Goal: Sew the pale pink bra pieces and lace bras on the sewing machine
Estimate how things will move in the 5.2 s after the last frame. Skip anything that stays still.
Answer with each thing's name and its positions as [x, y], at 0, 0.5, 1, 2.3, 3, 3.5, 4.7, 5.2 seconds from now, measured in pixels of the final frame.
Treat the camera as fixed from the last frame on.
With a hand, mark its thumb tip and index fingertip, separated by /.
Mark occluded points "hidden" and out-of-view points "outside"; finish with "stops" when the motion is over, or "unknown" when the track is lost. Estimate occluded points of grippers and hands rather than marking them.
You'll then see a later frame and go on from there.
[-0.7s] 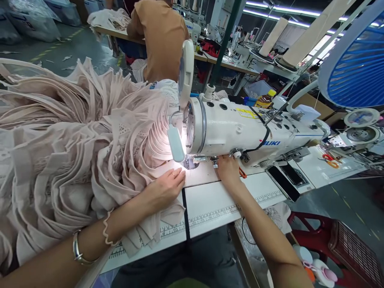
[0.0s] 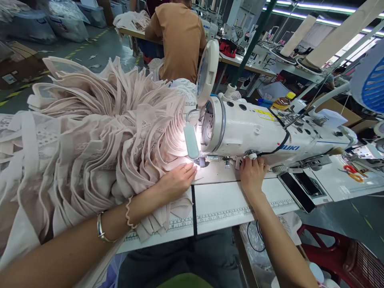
pale pink bra piece: [179, 202] [180, 205] [181, 209] [182, 213] [181, 213] [182, 213] [182, 206] [179, 200]
left hand: [189, 176]/[197, 171] [184, 175]/[189, 172] [190, 179]/[196, 173] [192, 183]/[201, 175] [191, 175]/[195, 178] [197, 179]/[202, 173] [195, 172]/[199, 169] [187, 170]/[189, 174]
right hand: [245, 160]/[241, 160] [209, 173]/[209, 175] [209, 171]/[205, 174] [206, 171]/[204, 172] [201, 177]/[198, 169] [212, 170]/[199, 163] [209, 168]/[198, 163] [212, 169]/[198, 165]

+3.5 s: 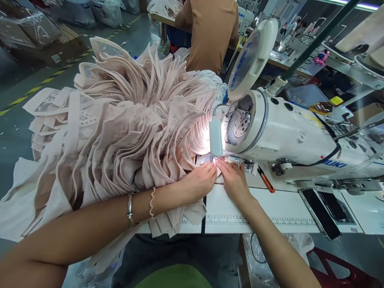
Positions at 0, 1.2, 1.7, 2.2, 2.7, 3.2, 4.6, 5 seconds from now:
pale pink bra piece: [192, 208] [192, 200] [190, 195] [189, 194] [190, 197] [190, 195] [189, 187] [190, 183]
left hand: [211, 177]/[217, 172] [210, 170]/[214, 167] [203, 166]/[203, 170] [209, 166]/[204, 171] [207, 170]/[207, 176] [209, 168]/[207, 173] [206, 165]/[211, 163] [208, 160]/[210, 160]
right hand: [228, 171]/[214, 161] [225, 168]/[213, 161] [228, 170]/[213, 163] [224, 170]/[214, 165] [219, 168]/[217, 174] [224, 174]/[214, 171] [225, 173]/[213, 165] [225, 171]/[212, 162]

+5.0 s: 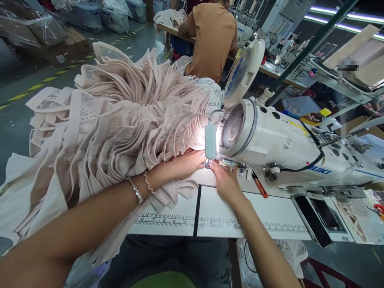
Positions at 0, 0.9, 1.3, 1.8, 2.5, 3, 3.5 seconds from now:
pale pink bra piece: [185, 186] [186, 190] [187, 190] [187, 189] [186, 189] [187, 178] [180, 173]
left hand: [204, 163]/[206, 163] [205, 167]/[204, 162] [205, 167]/[205, 159] [205, 166]/[207, 159] [204, 164]/[205, 162] [197, 145]/[201, 141] outside
right hand: [220, 175]/[208, 165] [223, 173]/[212, 167] [224, 174]/[210, 162] [222, 176]/[210, 161] [223, 176]/[209, 162] [212, 168]/[210, 159] [217, 177]/[215, 181]

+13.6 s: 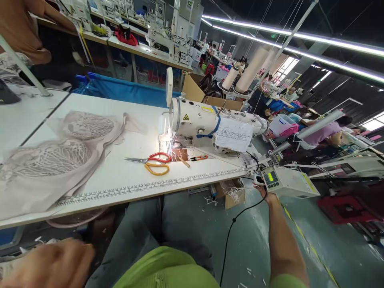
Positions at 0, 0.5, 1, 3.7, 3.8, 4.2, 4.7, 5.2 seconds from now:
pale pink lace bra: hidden hidden hidden [130, 173] [129, 168] [146, 171] [146, 170] [178, 175]
red and black thread snips: [199, 158] [199, 158] [200, 156] [227, 165] stops

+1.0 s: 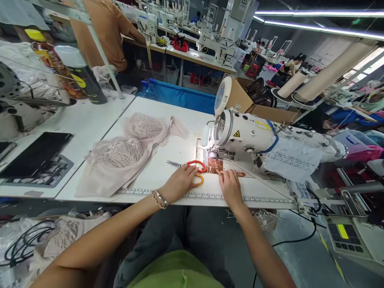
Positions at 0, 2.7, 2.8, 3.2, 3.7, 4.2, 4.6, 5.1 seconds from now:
pale pink lace bra: hidden [175, 185] [173, 177] [183, 178] [183, 178] [212, 189] stops
red and black thread snips: [239, 174] [269, 190] stops
right hand: [221, 174]/[218, 174] [180, 194]/[177, 188] [182, 188]/[189, 197] [196, 182]/[197, 186] [191, 182]/[190, 190] [217, 185]/[228, 190] [213, 163]/[212, 166] [213, 164]/[213, 168]

